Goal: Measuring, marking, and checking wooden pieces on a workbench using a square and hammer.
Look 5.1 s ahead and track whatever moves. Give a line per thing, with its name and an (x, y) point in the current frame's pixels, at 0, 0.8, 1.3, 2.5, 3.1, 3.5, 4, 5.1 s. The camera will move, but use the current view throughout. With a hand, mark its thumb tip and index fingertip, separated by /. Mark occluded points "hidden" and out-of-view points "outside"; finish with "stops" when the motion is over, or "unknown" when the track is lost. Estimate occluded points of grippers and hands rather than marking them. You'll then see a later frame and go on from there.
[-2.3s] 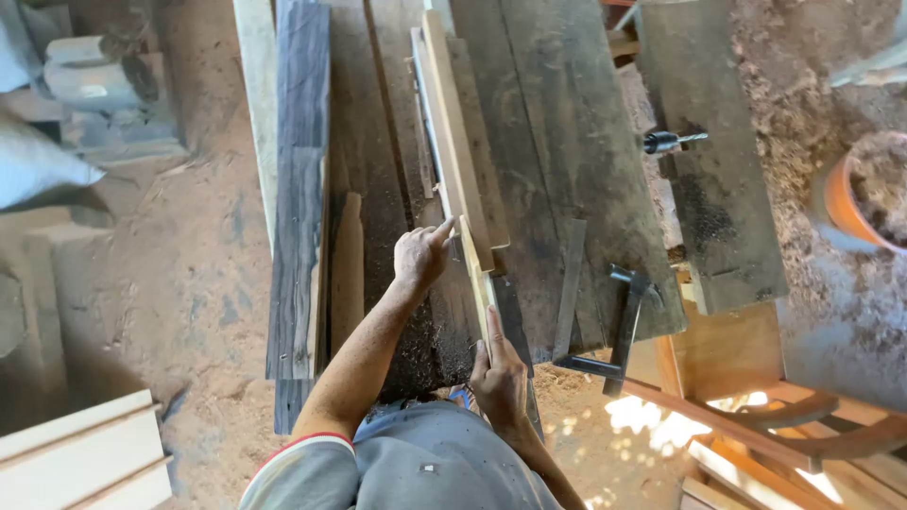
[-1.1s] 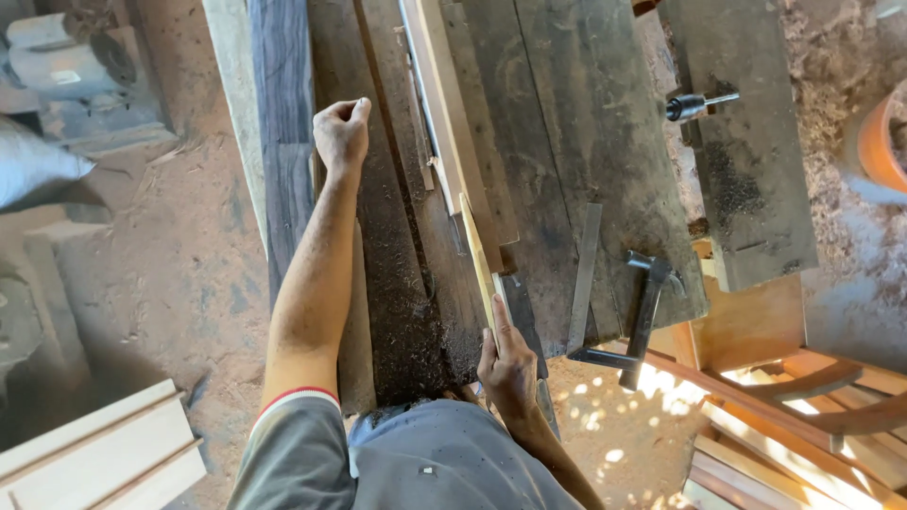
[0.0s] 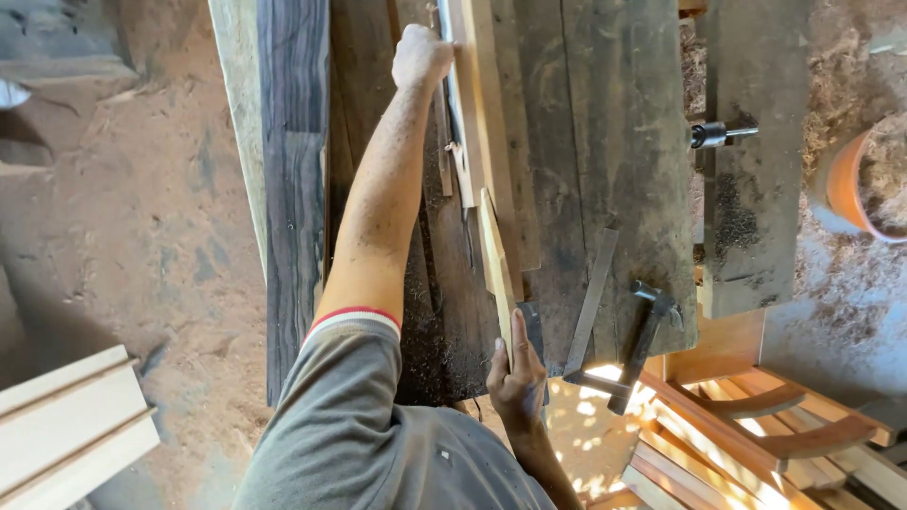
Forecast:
dark streaked board with pale edge: (458, 92) (453, 79) (450, 33) outside (543, 383) outside outside (497, 389)
curved wooden push stick: (496, 262) (490, 247) (488, 192) (595, 296) (608, 469) stops
thin wooden offcut strip: (441, 120) (433, 113) (414, 55) (445, 205) stops
left hand: (457, 46)/(440, 57) (457, 55)/(443, 64) (461, 44)/(445, 70) outside/(421, 3) (469, 407)/(483, 402) outside/(525, 505) (418, 463)/(430, 455) (501, 365)/(480, 331)
right hand: (501, 341)/(519, 311) (498, 319)/(519, 287) (494, 260)/(512, 226) (590, 370)/(605, 322) (672, 433)/(739, 455) outside outside (508, 484)/(529, 456)

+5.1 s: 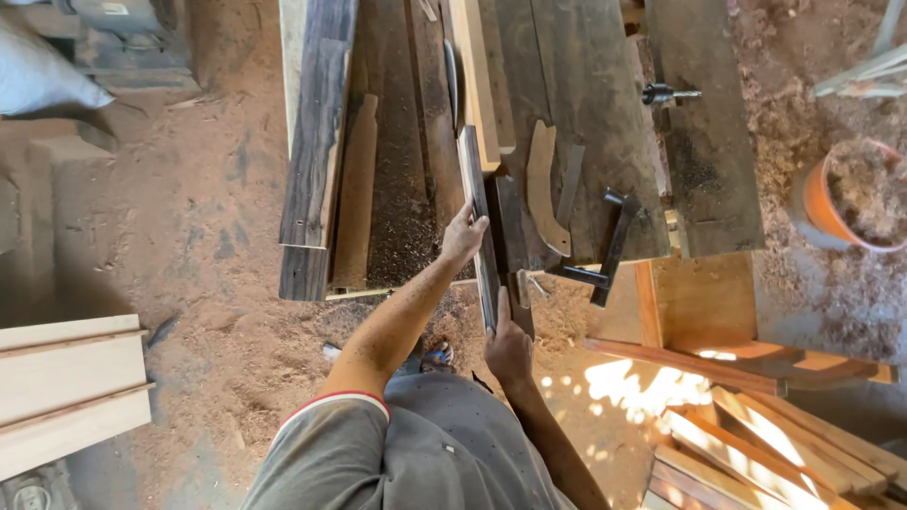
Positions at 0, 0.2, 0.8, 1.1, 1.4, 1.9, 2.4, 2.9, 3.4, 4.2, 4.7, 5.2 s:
dark streaked board with pale edge: (480, 229) (479, 229) (478, 223) (479, 233) (481, 223) (478, 215) (477, 210) (475, 205) (477, 198) (468, 170) (467, 151) (465, 130)
left hand: (485, 217)/(468, 191) (483, 216)/(465, 192) (481, 210)/(466, 183) (483, 225)/(468, 200) (484, 214)/(468, 189) (482, 205)/(467, 181) (482, 197)/(466, 175) (480, 192)/(464, 171) (482, 186)/(466, 165) (481, 211)/(467, 191) (480, 190)/(468, 172) (467, 226)/(476, 188)
right hand: (490, 326)/(509, 287) (488, 331)/(501, 295) (488, 329)/(497, 296) (490, 343)/(498, 314) (492, 332)/(497, 303) (489, 323)/(494, 299) (488, 317)/(493, 293) (485, 313)/(492, 288) (490, 307)/(495, 278) (489, 273)/(486, 252) (483, 256)/(485, 231) (481, 231)/(481, 211)

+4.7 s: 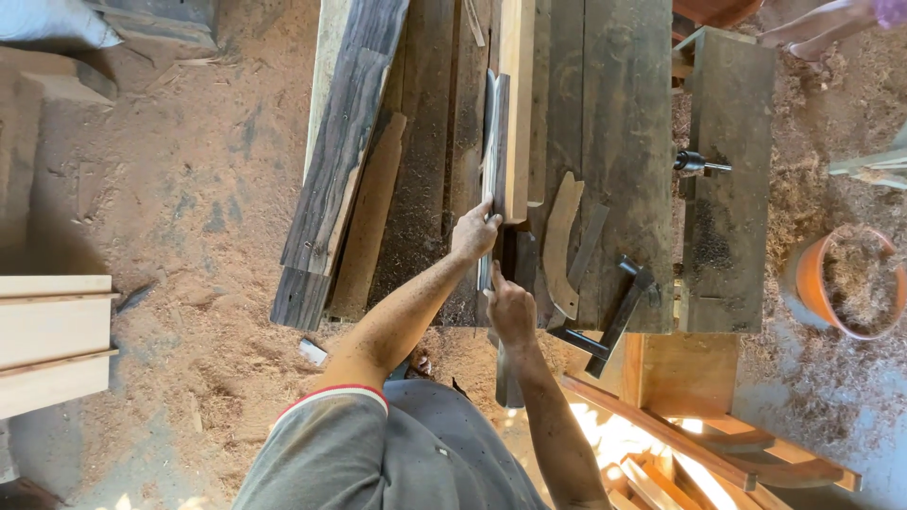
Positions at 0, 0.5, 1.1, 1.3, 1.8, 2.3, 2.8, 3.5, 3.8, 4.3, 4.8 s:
dark streaked board with pale edge: (495, 173) (498, 153) (497, 133) (498, 127) (498, 111) (495, 111) (500, 104) (503, 95) (505, 88) (508, 81) (507, 73)
curved wooden push stick: (557, 245) (557, 245) (557, 245) (557, 245) (559, 233) (538, 254) (513, 248) (513, 232) (513, 221) (514, 204) (514, 188)
left hand: (500, 216)/(490, 193) (479, 252)/(497, 216) (486, 243)/(496, 206) (482, 230)/(496, 196) (488, 216)/(497, 173) (470, 201)/(496, 164) (481, 207)/(498, 161) (485, 201)/(500, 154) (475, 175)/(499, 146) (474, 155)/(498, 148) (476, 141)/(500, 139)
right hand: (489, 286)/(497, 260) (494, 262)/(497, 240) (495, 245)/(497, 222) (495, 233)/(497, 212) (543, 298)/(563, 263) (532, 323)/(558, 299) (505, 307)/(532, 276) (496, 294)/(516, 262) (493, 284)/(516, 253) (493, 268)/(515, 237) (495, 252)/(516, 221)

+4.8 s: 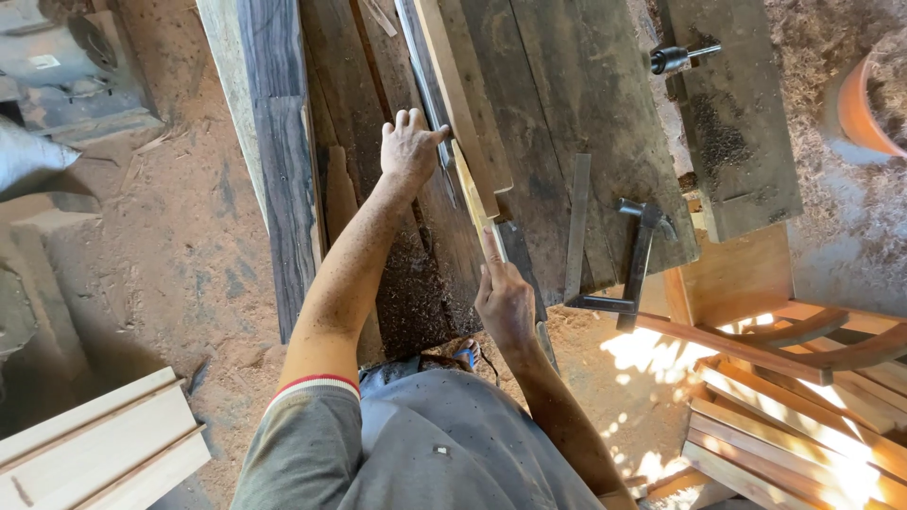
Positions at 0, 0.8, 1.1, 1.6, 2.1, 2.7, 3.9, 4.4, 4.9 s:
dark streaked board with pale edge: (422, 64) outside outside outside outside (305, 69) (325, 147) (314, 131) (309, 124)
curved wooden push stick: (473, 205) (447, 108) (430, 45) (531, 134) (565, 217) stops
metal try square: (575, 241) (575, 241) (575, 241) (575, 241) (575, 241) (575, 241) (320, 219) (292, 176) (280, 148)
left hand: (423, 143)/(448, 128) (363, 55)/(385, 19) (359, 39)/(366, 9) outside outside (285, 126)/(344, 98) (300, 187)/(351, 149) (288, 144)/(318, 125) (269, 138)/(310, 112)
right hand: (482, 266)/(491, 229) (457, 172)/(465, 130) (444, 101)/(449, 59) (536, 209)/(557, 182) (563, 281)/(583, 260) (597, 271)/(624, 254) (397, 206)/(350, 204) (386, 159)/(332, 159) (385, 136)/(332, 132)

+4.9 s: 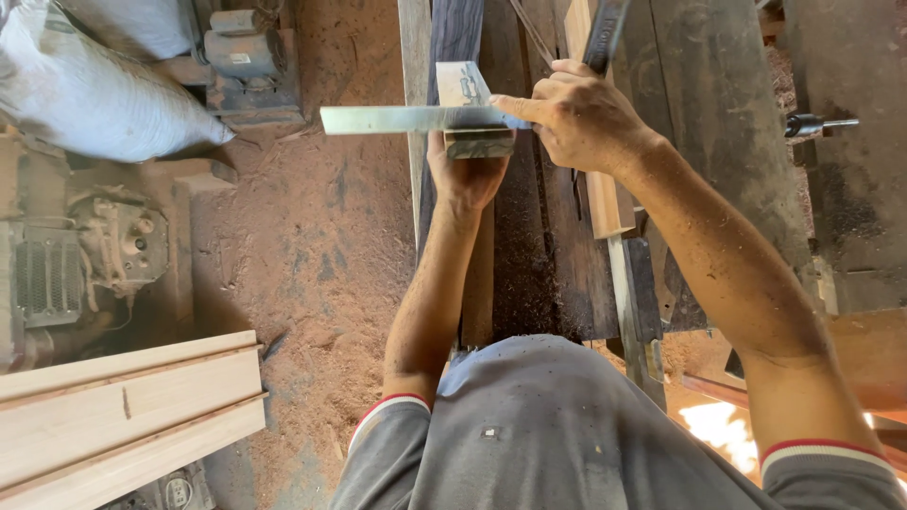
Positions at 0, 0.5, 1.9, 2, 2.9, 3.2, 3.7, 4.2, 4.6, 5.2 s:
dark streaked board with pale edge: (471, 108) (498, 238) (541, 243) (541, 242) (501, 163) (502, 175) (507, 197) (495, 236) (542, 268) (561, 249)
metal try square: (446, 119) (510, 53) (512, 67) (512, 66) (520, 41) (532, 54) (568, 85) (623, 73) (540, 109) (535, 67)
left hand: (439, 112)/(473, 99) (438, 285)/(525, 265) (479, 291)/(577, 277) (480, 291)/(577, 276) (502, 276)/(477, 223) (503, 274)/(479, 223) (494, 262)/(483, 217) (457, 283)/(512, 286) (492, 292)/(569, 298) (517, 296)/(587, 278)
right hand: (538, 114)/(501, 103) (581, 54)/(546, 41) (582, 78)/(550, 56) (585, 75)/(551, 55) (586, 34)/(558, 28) (594, 50)/(560, 36) (618, 88)/(590, 71) (644, 103)/(633, 56) (603, 122)/(577, 108) (598, 105)/(576, 71)

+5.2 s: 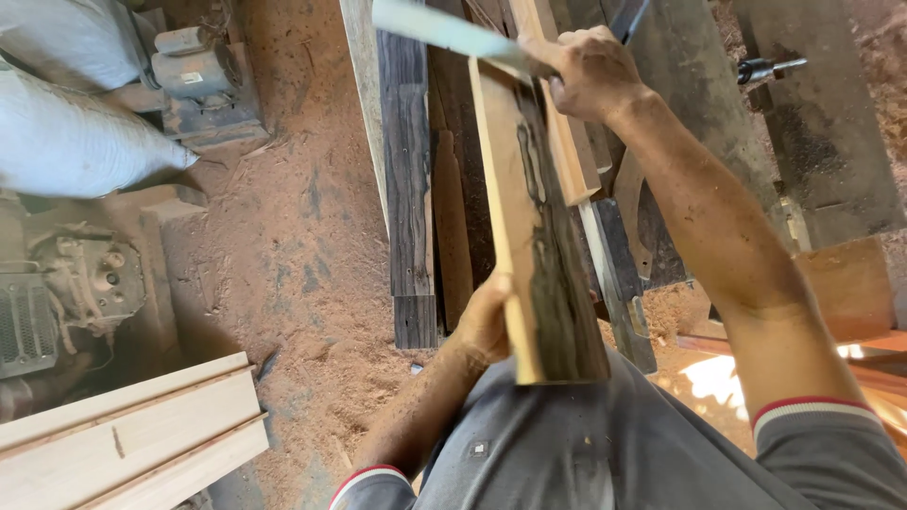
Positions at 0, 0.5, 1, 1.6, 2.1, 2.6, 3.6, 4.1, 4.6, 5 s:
dark streaked board with pale edge: (533, 220) (528, 138) (455, 150) (443, 152) (445, 140) (438, 180) (420, 221) (441, 239) (464, 221) (463, 210)
metal try square: (489, 44) outside (529, 147) (475, 162) (447, 172) (655, 145) (592, 228) (539, 224) (474, 271) (463, 245)
left hand: (493, 272)/(563, 247) (424, 217)/(408, 154) (410, 161)/(438, 161) (406, 189)/(458, 162) (402, 166)/(464, 143) (413, 213)/(458, 210) (450, 311)/(396, 280) (443, 317)/(474, 297) (430, 276)/(495, 247) (424, 251)/(487, 217)
right hand: (555, 75)/(528, 42) (645, 12)/(580, 56) (511, 214)/(512, 220) (526, 184)/(518, 145) (510, 178)/(490, 150) (643, 188)/(664, 166) (617, 280)/(602, 254) (587, 264)/(583, 232) (532, 257)/(501, 252) (535, 231)/(505, 223)

